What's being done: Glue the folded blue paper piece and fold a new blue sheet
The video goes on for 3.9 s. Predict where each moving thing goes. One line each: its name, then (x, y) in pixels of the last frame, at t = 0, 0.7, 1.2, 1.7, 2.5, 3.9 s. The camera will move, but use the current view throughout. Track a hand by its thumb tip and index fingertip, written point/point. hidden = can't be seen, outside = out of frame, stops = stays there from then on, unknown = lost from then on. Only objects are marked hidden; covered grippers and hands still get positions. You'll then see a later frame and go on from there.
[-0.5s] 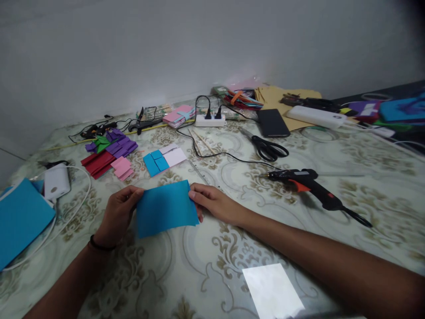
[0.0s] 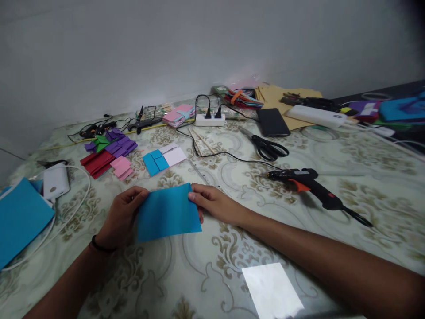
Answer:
small blue paper sheet: (169, 213) (178, 210) (181, 222) (181, 241) (177, 251) (176, 241)
left hand: (151, 191)/(148, 199) (155, 198)/(154, 197) (160, 209)/(158, 212) (165, 217)/(161, 224) (171, 220)/(171, 225) (168, 215)/(167, 219)
right hand: (186, 194)/(192, 205) (185, 202)/(183, 207) (186, 201)/(186, 210) (182, 211)/(184, 213) (193, 230)/(191, 227) (182, 218)/(187, 220)

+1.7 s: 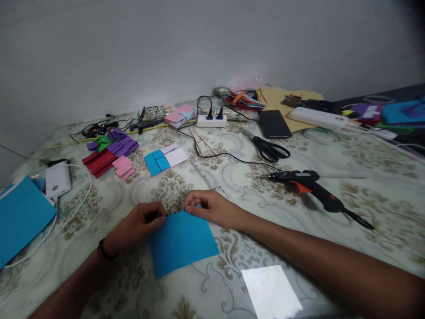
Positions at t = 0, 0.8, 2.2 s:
small blue paper sheet: (182, 241) (178, 250) (177, 240)
left hand: (167, 216)/(162, 223) (173, 220)/(172, 225) (169, 215)/(168, 218)
right hand: (183, 211)/(186, 213) (194, 230)/(192, 227) (184, 218)/(188, 220)

